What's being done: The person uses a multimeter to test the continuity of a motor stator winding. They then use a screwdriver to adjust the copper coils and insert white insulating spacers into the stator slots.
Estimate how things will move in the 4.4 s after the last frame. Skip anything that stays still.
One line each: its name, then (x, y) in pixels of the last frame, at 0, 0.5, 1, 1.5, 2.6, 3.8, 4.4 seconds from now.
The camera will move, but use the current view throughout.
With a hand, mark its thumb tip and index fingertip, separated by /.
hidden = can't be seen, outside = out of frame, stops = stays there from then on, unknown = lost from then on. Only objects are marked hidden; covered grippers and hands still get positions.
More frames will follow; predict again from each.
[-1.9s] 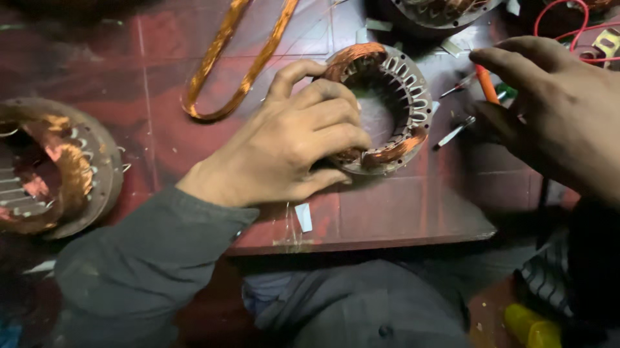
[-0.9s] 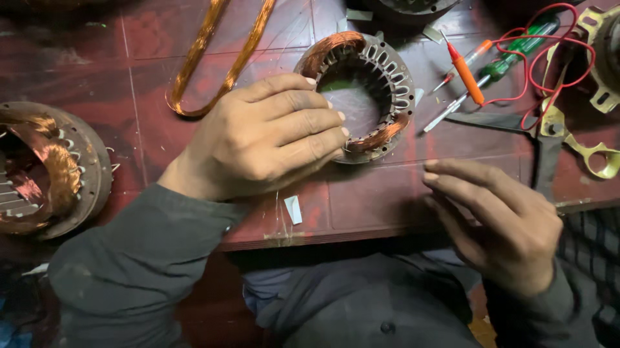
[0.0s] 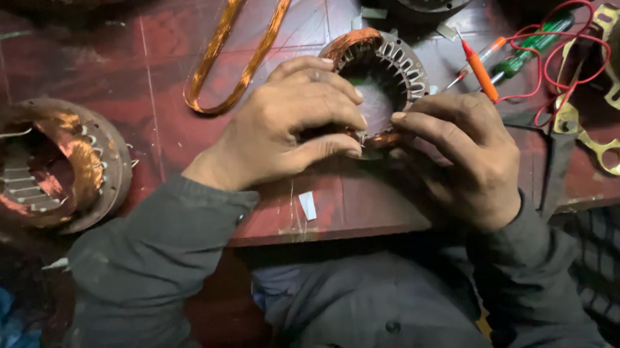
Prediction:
partly wound motor stator with copper coils: (371, 93) (378, 107) (394, 152) (399, 130) (416, 94) (416, 117) (407, 113)
left hand: (359, 158)/(362, 125) (359, 183)/(371, 101) (380, 196)/(373, 73) (400, 174)/(402, 163) (409, 121)/(398, 116) (391, 97)/(397, 75) (386, 104)/(394, 67)
right hand: (389, 154)/(401, 114) (396, 170)/(416, 119) (435, 204)/(428, 133) (451, 167)/(436, 102) (417, 144)/(455, 122) (467, 94)/(454, 56) (438, 81)/(449, 61)

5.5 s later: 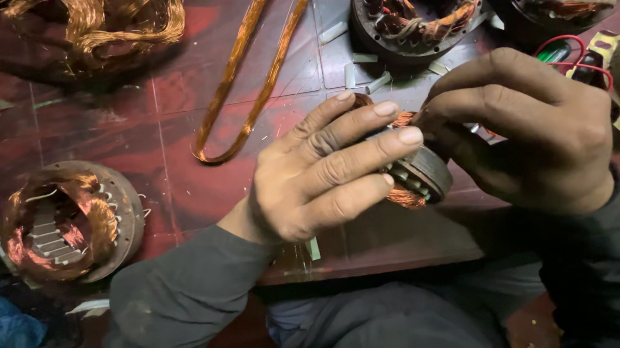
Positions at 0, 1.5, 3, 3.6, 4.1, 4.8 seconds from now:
partly wound motor stator with copper coils: (397, 157) (400, 154) (392, 159) (392, 157) (391, 155) (386, 152)
left hand: (386, 175)/(377, 178) (380, 179)/(373, 176) (390, 203)/(381, 206) (395, 194)/(393, 190) (390, 200)/(382, 191) (389, 193)/(383, 189)
right hand: (422, 120)/(431, 105) (434, 120)/(437, 104) (432, 207)/(442, 181) (424, 190)/(442, 175) (425, 194)/(428, 164) (433, 169)/(448, 158)

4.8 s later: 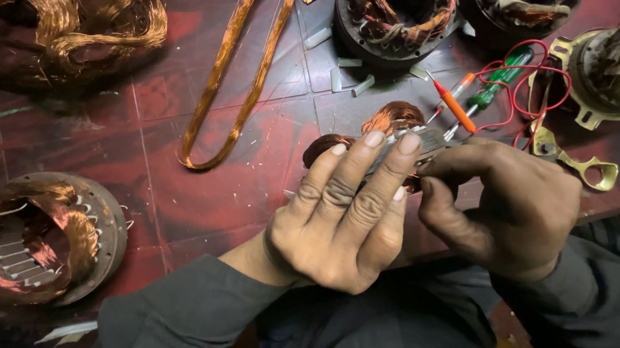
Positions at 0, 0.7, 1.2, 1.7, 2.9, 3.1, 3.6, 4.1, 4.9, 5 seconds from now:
partly wound motor stator with copper coils: (381, 155) (382, 155) (387, 169) (395, 200) (387, 213) (385, 212) (391, 212) (379, 183) (371, 184) (373, 185)
left hand: (388, 195)/(381, 191) (389, 194)/(379, 192) (382, 216)/(377, 209) (396, 247)/(380, 250) (390, 267)/(378, 264) (389, 262)/(380, 260) (375, 252)/(386, 276) (348, 191)/(348, 197) (357, 192)/(353, 199) (357, 194)/(353, 200)
right hand: (425, 170)/(440, 159) (425, 191)/(445, 162) (468, 286)/(465, 278) (424, 244)/(485, 207) (433, 286)/(446, 278) (431, 291)/(444, 281) (493, 222)/(489, 191) (439, 205)/(422, 189) (412, 203)/(390, 201) (415, 206)/(387, 201)

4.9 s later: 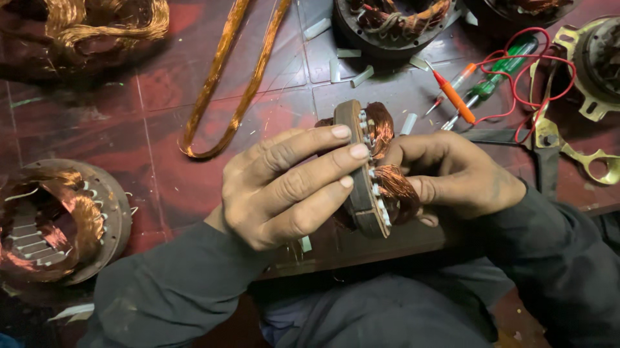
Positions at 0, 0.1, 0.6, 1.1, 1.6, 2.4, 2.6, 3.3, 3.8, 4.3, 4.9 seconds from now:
partly wound motor stator with copper coils: (364, 168) (366, 170) (367, 170) (365, 171) (369, 173) (369, 174) (371, 171) (377, 165) (379, 159) (404, 151) (386, 187)
left hand: (348, 174)/(341, 180) (348, 177)/(341, 181) (344, 177)/(344, 183) (351, 176)/(344, 182) (348, 177)/(345, 187) (354, 192)/(356, 197) (361, 190)/(361, 197) (352, 176)/(364, 173) (365, 173)/(372, 164) (381, 147)/(397, 132) (338, 150)/(335, 129)
right hand: (406, 188)/(387, 188) (410, 191)/(383, 188) (415, 167)/(405, 164) (465, 157)/(443, 109) (485, 131)/(479, 118) (400, 198)/(415, 162) (408, 194)/(411, 164) (421, 153)/(416, 132) (428, 124)/(424, 115) (436, 104)/(428, 97) (393, 149)/(385, 123)

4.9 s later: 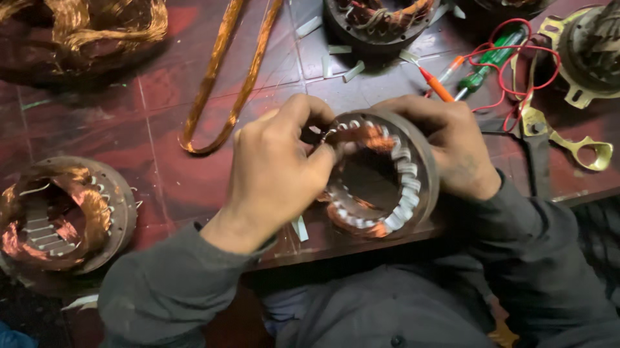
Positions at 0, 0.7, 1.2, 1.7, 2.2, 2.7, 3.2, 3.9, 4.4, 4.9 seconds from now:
partly wound motor stator with copper coils: (378, 174) (390, 177) (386, 174) (385, 175) (384, 181) (372, 183) (386, 171) (391, 171) stops
left hand: (330, 139)/(327, 119) (348, 156)/(339, 144) (346, 146)/(351, 107) (337, 145)/(346, 115) (344, 154)/(352, 116) (365, 176)/(393, 144) (359, 163)/(380, 117) (373, 170)/(384, 113) (373, 173)/(386, 112) (375, 177)/(392, 107)
right hand: (383, 138)/(376, 114) (396, 149)/(392, 127) (391, 146)/(384, 122) (385, 158)/(374, 128) (388, 154)/(378, 129) (374, 168)/(376, 140) (393, 185)/(397, 165) (397, 179)/(407, 161) (402, 183)/(408, 159) (403, 182)/(409, 160)

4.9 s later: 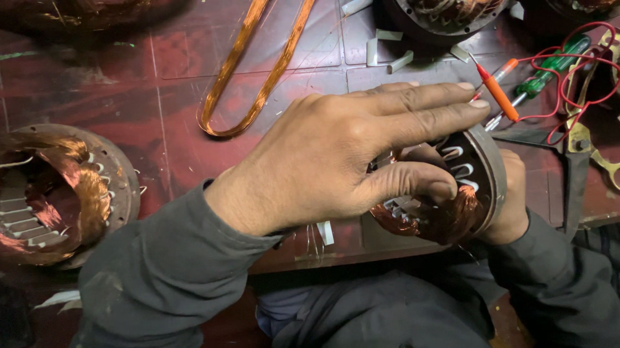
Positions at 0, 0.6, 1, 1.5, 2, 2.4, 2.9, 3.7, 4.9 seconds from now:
partly wound motor stator with copper coils: (438, 177) (439, 181) (431, 168) (433, 149) (430, 153) (425, 156) (423, 159) (429, 156) (405, 153)
left hand: (445, 193)/(485, 110) (413, 166)/(491, 113) (363, 162)/(470, 100) (367, 158)/(434, 121) (359, 174)/(357, 170) (383, 167)/(385, 161) (353, 167)/(376, 152) (358, 165)/(372, 151) (350, 154)/(361, 143)
right hand: (429, 185)/(438, 162) (424, 182)/(435, 154) (415, 170)/(413, 139) (430, 144)/(417, 126) (428, 144)/(416, 145) (409, 173)/(409, 150) (415, 181)/(418, 164) (419, 183)/(422, 156) (393, 172)/(405, 165)

